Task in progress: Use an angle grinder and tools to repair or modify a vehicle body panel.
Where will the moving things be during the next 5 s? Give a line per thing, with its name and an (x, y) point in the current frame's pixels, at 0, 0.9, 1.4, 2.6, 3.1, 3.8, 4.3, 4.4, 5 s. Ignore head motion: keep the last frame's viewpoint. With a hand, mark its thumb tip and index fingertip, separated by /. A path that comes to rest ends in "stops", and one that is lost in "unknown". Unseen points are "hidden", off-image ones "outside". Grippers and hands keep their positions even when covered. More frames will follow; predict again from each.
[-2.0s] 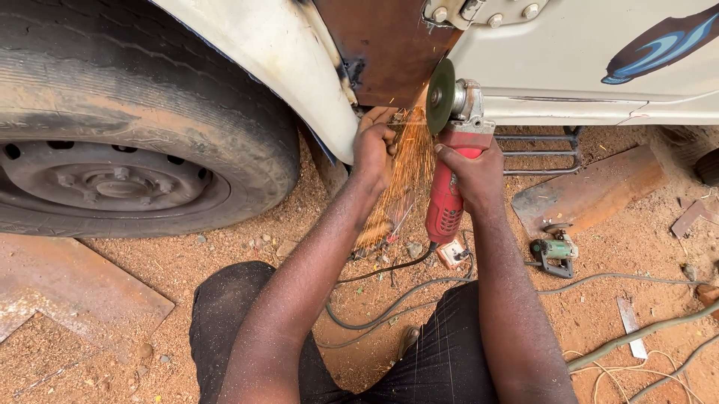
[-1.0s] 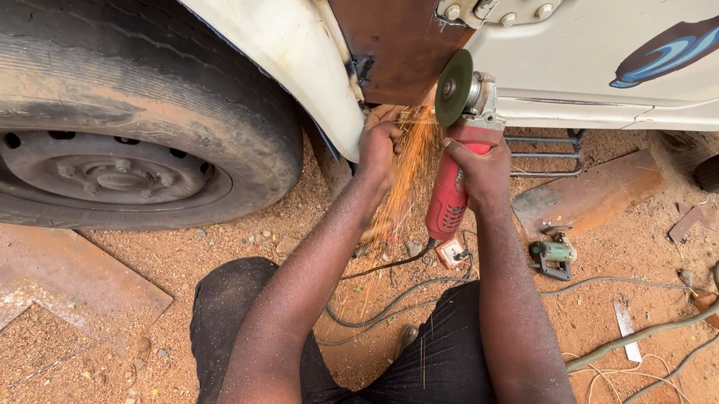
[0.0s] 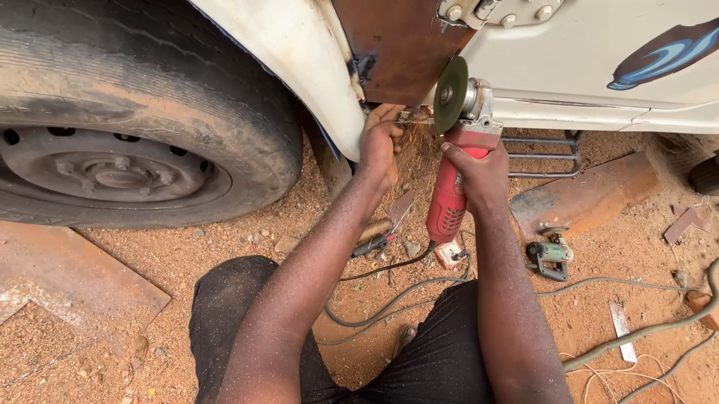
red angle grinder with green disc: (458, 156) (458, 157) (453, 162) (450, 158) (457, 157) (460, 157) (430, 154) (423, 151) (432, 153)
left hand: (394, 129)/(390, 104) (394, 129)/(393, 103) (389, 127)/(390, 101) (394, 127)/(391, 102) (393, 124)/(391, 97) (379, 128)/(375, 92) (437, 224)/(414, 183) (431, 218)/(405, 186) (446, 209)/(419, 172)
right hand: (447, 149)/(461, 135) (442, 149)/(459, 139) (439, 156)/(452, 144) (439, 150)/(455, 137) (450, 149)/(462, 136) (452, 146)/(463, 133) (436, 153)/(453, 133) (431, 153)/(450, 131) (433, 147)/(451, 125)

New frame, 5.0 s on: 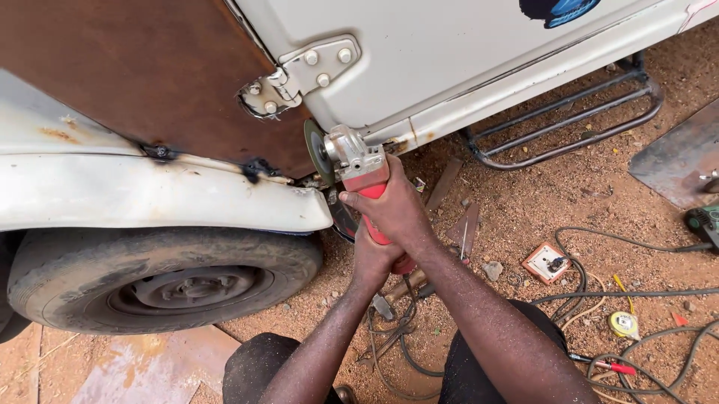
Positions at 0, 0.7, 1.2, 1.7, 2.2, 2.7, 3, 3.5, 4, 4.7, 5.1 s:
red angle grinder with green disc: (368, 192) (366, 185) (366, 182) (361, 178) (362, 184) (413, 183) (428, 177) (399, 178) (384, 177) (389, 179) (368, 163)
left hand: (413, 237)/(386, 206) (413, 235)/(389, 205) (415, 230)/(391, 203) (412, 228)/(391, 203) (415, 234)/(391, 205) (420, 236)/(401, 205) (325, 158)/(334, 149) (324, 161)/(327, 137) (329, 156)/(339, 136) (336, 168)/(334, 141) (339, 167)/(332, 142)
right hand: (343, 197)/(377, 156) (343, 192)/(381, 149) (343, 191)/(381, 147) (341, 189)/(378, 141) (343, 198)/(379, 149) (395, 189)/(404, 176) (412, 181)/(419, 166) (382, 186)/(392, 174) (363, 185)/(376, 165) (369, 187)/(382, 171) (349, 171)/(362, 159)

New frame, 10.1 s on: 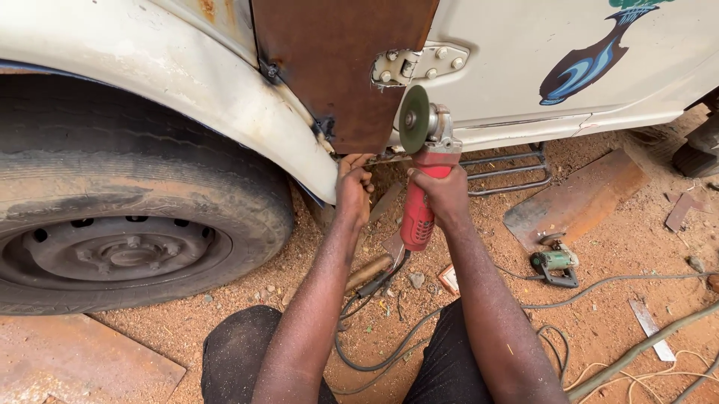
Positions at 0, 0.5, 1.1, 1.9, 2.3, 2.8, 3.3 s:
red angle grinder with green disc: (427, 168) (467, 187) (494, 193) (472, 202) (482, 202) (470, 213) (511, 218)
left hand: (364, 171)/(359, 153) (348, 177)/(350, 133) (347, 156)/(351, 121) (404, 283)/(437, 257) (447, 282)/(406, 226) (428, 273)/(390, 231) (382, 74)/outside
right hand: (411, 173)/(419, 165) (435, 192)/(437, 181) (441, 203)/(439, 190) (426, 200)/(411, 195) (426, 206)/(409, 199) (409, 218)/(416, 204) (465, 224)/(477, 207)

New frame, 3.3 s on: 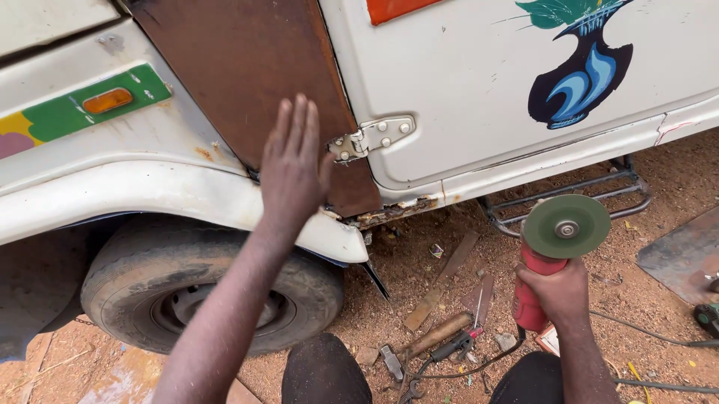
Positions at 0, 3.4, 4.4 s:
red angle grinder with green disc: (545, 261) outside outside
left hand: (334, 154)/(310, 106) (307, 134)/(266, 85) (323, 164)/(281, 99)
right hand: (515, 267)/(538, 245) (536, 326)/(539, 326) (452, 317)/(449, 309)

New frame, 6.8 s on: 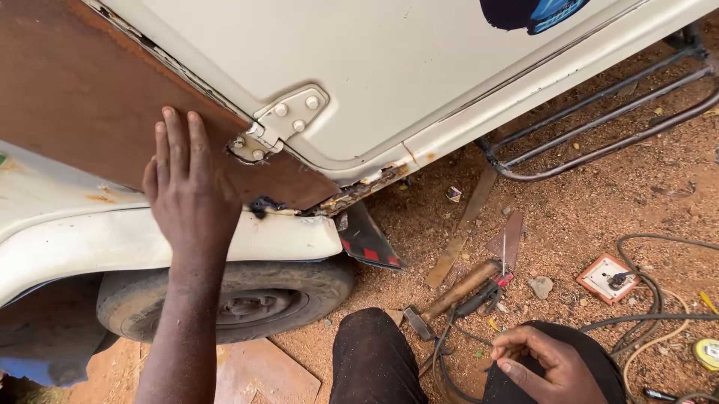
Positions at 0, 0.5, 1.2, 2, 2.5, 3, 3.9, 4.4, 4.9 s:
red angle grinder with green disc: outside outside outside (683, 321) (614, 277) (178, 154) outside outside outside
left hand: (206, 168)/(185, 114) (196, 182)/(185, 128) unknown
right hand: (507, 361)/(502, 343) (531, 376)/(524, 364) (527, 314)/(524, 305) (668, 284)/(695, 268) (578, 386)/(608, 322) (319, 273)/(352, 227) (132, 189)/(184, 142) (127, 188)/(169, 143) (132, 191)/(172, 156)

